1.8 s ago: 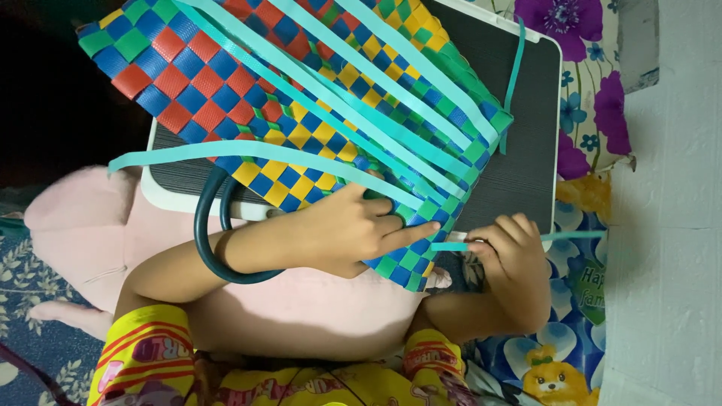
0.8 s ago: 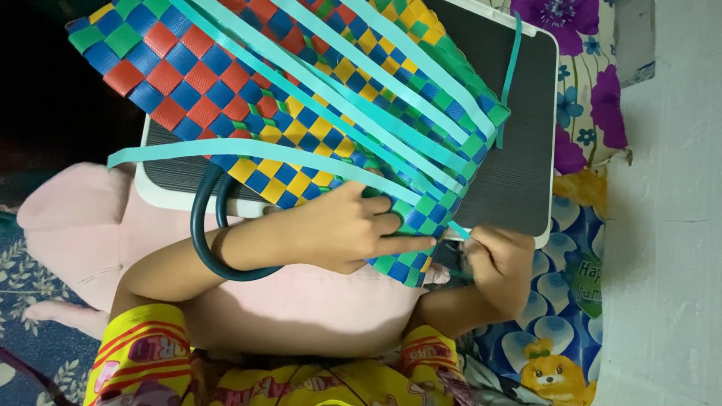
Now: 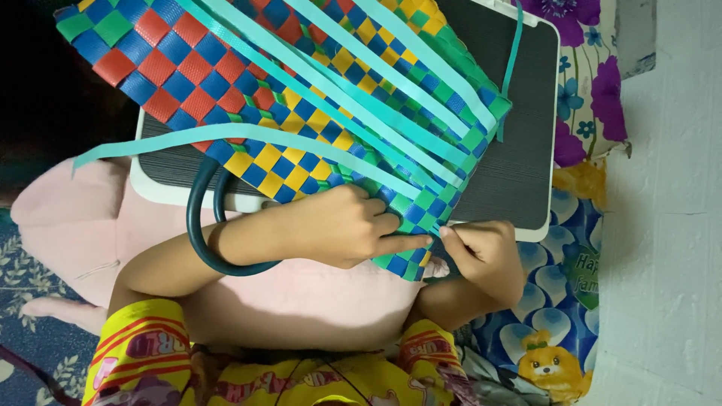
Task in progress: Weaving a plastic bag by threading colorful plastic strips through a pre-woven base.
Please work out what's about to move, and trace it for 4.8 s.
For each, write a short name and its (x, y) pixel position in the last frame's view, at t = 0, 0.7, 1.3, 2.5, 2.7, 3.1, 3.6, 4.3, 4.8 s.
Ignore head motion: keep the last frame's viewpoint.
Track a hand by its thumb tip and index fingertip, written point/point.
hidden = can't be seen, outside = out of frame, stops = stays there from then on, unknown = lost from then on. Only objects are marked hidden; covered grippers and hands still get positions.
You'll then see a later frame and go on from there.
teal plastic strip: (439, 230) (437, 227) (445, 231) (452, 227) (436, 230) (436, 229) (448, 229) (454, 233) (441, 228)
right hand: (444, 221)/(476, 261) (439, 212)/(466, 252) (459, 227)/(461, 250) (457, 227)/(461, 244) (440, 229)/(445, 245) (439, 232)/(442, 243) (454, 231)/(462, 248) (469, 236)/(471, 247) (451, 232)/(452, 239)

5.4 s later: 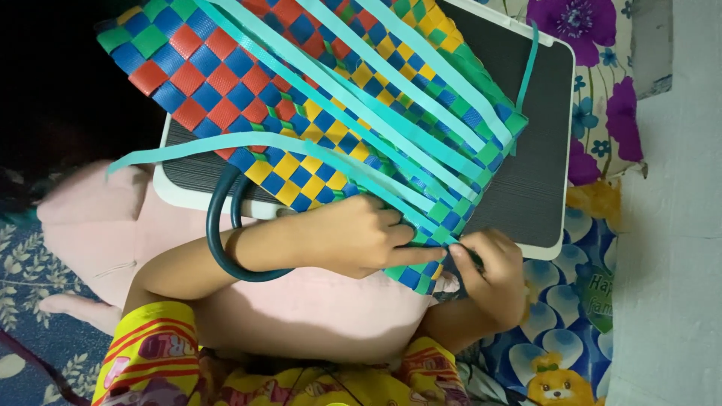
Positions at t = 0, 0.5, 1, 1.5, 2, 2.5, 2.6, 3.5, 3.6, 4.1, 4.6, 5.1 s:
multicolored woven plastic bag: (329, 123) (330, 122) (330, 121) (331, 122) (326, 124) (321, 118) (322, 118) (320, 110) (317, 113) (322, 126) stops
teal plastic strip: (444, 237) (447, 237) (430, 225) (396, 194) (365, 192) (344, 173) (331, 177) (319, 103) (306, 107) (260, 128) (248, 122) (238, 155)
left hand: (402, 252)/(439, 254) (400, 253)/(441, 256) (397, 251)/(440, 255) (406, 252)/(443, 249) (406, 250)/(446, 253) (404, 252)/(443, 252) (402, 253)/(440, 252) (407, 276)/(430, 265) (407, 288)/(428, 272) (407, 299)/(420, 290) (406, 288)/(430, 289) (409, 299)/(427, 291)
right hand: (454, 245)/(455, 252) (459, 252)/(469, 256) (474, 255)/(476, 272) (481, 267)/(483, 272) (464, 245)/(475, 257) (467, 252)/(483, 264) (478, 259)/(489, 271) (472, 269)/(484, 285) (474, 273)/(466, 289) (452, 263)/(470, 278) (478, 279)/(473, 286) (461, 275)/(456, 276)

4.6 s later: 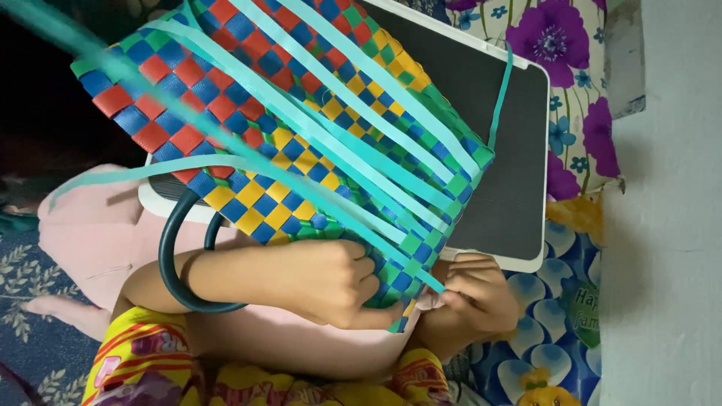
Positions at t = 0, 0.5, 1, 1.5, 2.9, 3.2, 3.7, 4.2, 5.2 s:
teal plastic strip: (226, 140) (215, 171) (212, 173) (204, 166) (221, 168) (231, 167) (245, 136) (286, 109) (287, 112)
left hand: (377, 302)/(400, 302) (379, 313)/(397, 305) (379, 304)/(398, 303) (388, 296)/(384, 299) (375, 292)/(402, 300) (383, 299)/(391, 292) (369, 316)/(385, 244) (366, 200)/(347, 203) (358, 282)/(350, 261)
right hand: (449, 293)/(446, 300) (434, 290)/(430, 291) (421, 274)/(434, 292) (405, 299)/(394, 260) (391, 296)/(381, 237) (447, 298)/(433, 267) (448, 277)/(436, 257) (486, 212)/(477, 203) (445, 203)/(486, 164)

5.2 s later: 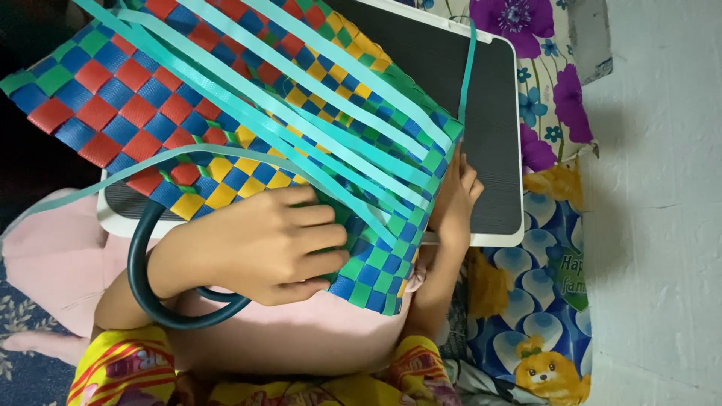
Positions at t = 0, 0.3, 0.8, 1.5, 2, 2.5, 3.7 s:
multicolored woven plastic bag: (259, 132) (262, 129) (262, 126) (258, 129) (270, 140) (294, 143) (284, 140)
teal plastic strip: (239, 112) (240, 110) (238, 107) (225, 102) (224, 102) (226, 104) (204, 90)
teal plastic strip: (468, 70) (468, 70) (468, 70) (468, 70) (468, 70) (468, 70) (467, 87)
left hand: (337, 280)/(327, 259) (338, 279)/(331, 258) (340, 274)/(332, 258) (340, 273)/(331, 263) (342, 279)/(336, 264) (350, 277)/(343, 269) (340, 275)/(337, 266)
right hand: (423, 186)/(460, 142) (440, 189)/(472, 139) (453, 186)/(459, 140) (434, 170)/(452, 151) (449, 171)/(457, 156) (456, 167)/(458, 160) (473, 171)/(471, 159)

